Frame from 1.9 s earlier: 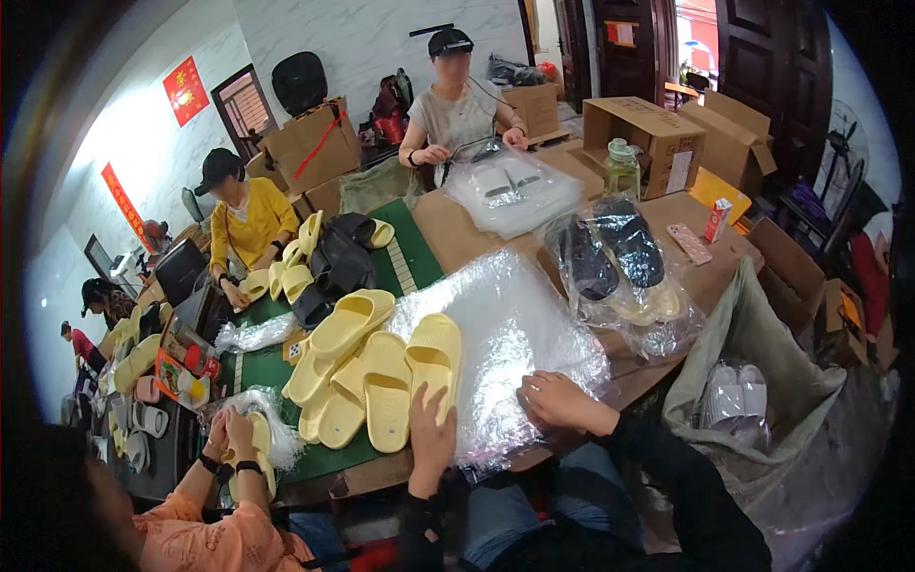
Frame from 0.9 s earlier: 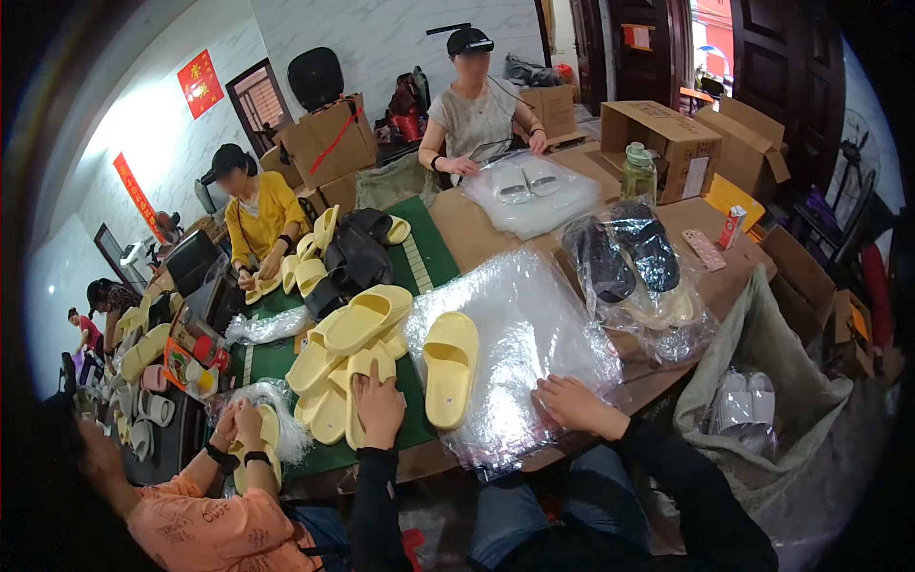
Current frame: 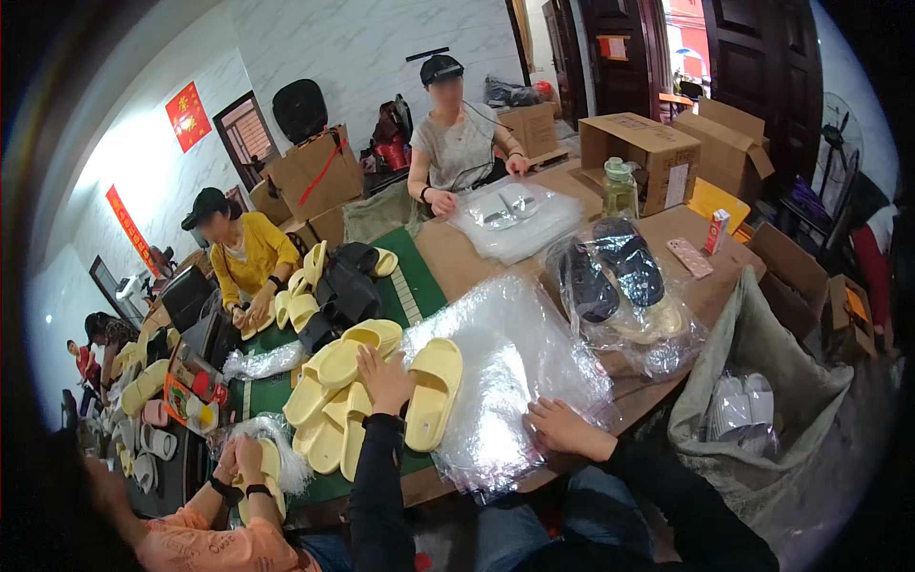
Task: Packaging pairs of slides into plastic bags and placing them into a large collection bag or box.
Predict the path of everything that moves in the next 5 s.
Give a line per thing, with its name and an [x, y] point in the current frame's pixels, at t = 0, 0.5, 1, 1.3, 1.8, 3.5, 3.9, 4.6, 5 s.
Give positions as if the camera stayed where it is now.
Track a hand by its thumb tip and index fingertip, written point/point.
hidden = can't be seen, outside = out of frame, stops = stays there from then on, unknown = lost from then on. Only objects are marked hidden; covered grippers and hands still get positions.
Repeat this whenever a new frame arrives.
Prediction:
yellow slide sandal: [432, 393] [402, 379] [500, 379] [520, 383] [515, 387] [507, 357] [510, 488] [576, 391] [533, 363]
yellow slide sandal: [359, 352] [354, 359] [449, 382] [468, 384] [464, 389] [491, 396] [570, 528] [559, 447] [494, 394]
clear plastic bag: [506, 382] [506, 382] [506, 382] [506, 382] [506, 382] [506, 382] [506, 382] [485, 385] [495, 384]
left hand: [411, 371]/[399, 350] [377, 367]/[372, 351] [470, 377]/[446, 357] [514, 419]/[497, 392] [525, 477]/[515, 456] [529, 478]/[520, 450] [502, 464]/[500, 439] [517, 465]/[531, 432] [514, 474]/[517, 447]
right hand: [540, 433]/[527, 416] [535, 436]/[521, 418] [534, 443]/[519, 424] [540, 438]/[523, 421] [532, 414]/[537, 379] [494, 387]/[499, 379] [604, 500]/[557, 494] [566, 445]/[577, 434] [511, 404]/[508, 376]

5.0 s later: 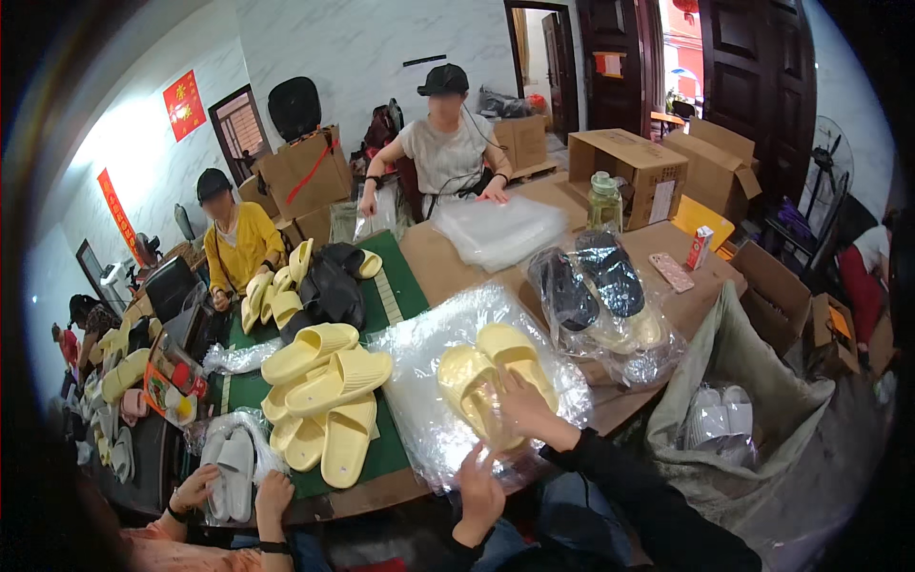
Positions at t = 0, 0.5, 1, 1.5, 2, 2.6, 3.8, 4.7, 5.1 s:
yellow slide sandal: [518, 366] [510, 366] [508, 359] [508, 359] [508, 359] [518, 374] [532, 403] [808, 362] [783, 425]
yellow slide sandal: [478, 396] [473, 395] [464, 382] [464, 382] [464, 382] [478, 396] [512, 420] [798, 385] [759, 421]
clear plastic bag: [479, 388] [483, 388] [484, 389] [482, 388] [480, 387] [495, 402] [523, 414] [801, 369] [766, 423]
pair of yellow slide sandals: [327, 368] [327, 368] [327, 368] [327, 368] [327, 368] [327, 368] [412, 350] [438, 372] [438, 372]
left hand: [494, 477]/[498, 450] [482, 467]/[457, 447] [482, 472]/[469, 447] [481, 474]/[469, 449] [481, 472]/[466, 447] [467, 448]/[452, 426] [416, 365]/[399, 329] [664, 481]/[689, 444] [655, 506]/[671, 505]
right hand: [493, 408]/[492, 381] [513, 442]/[507, 431] [524, 435]/[532, 429] [512, 443]/[511, 433] [489, 494]/[474, 451] [535, 444]/[520, 430] [586, 417]/[589, 410] [827, 406]/[826, 398] [774, 421]/[780, 415]

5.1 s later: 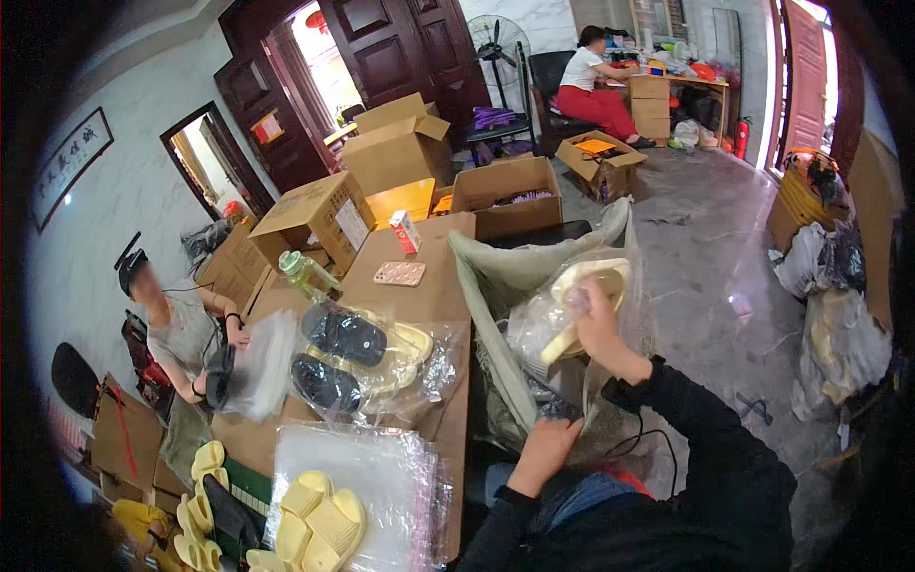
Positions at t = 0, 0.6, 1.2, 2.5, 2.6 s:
yellow slide sandal: [586, 300] [568, 302] [541, 342] stops
yellow slide sandal: [560, 320] [583, 313] hidden hidden hidden
clear plastic bag: [572, 310] [569, 311] [537, 346] stops
left hand: [567, 439]/[578, 424] [563, 433]/[580, 411] [441, 478]/[409, 467] [457, 494]/[422, 477] [457, 492]/[422, 475]
right hand: [580, 298]/[581, 287] [565, 361]/[562, 357] [426, 302]/[430, 298] [405, 274]/[394, 289] [405, 266]/[391, 287]

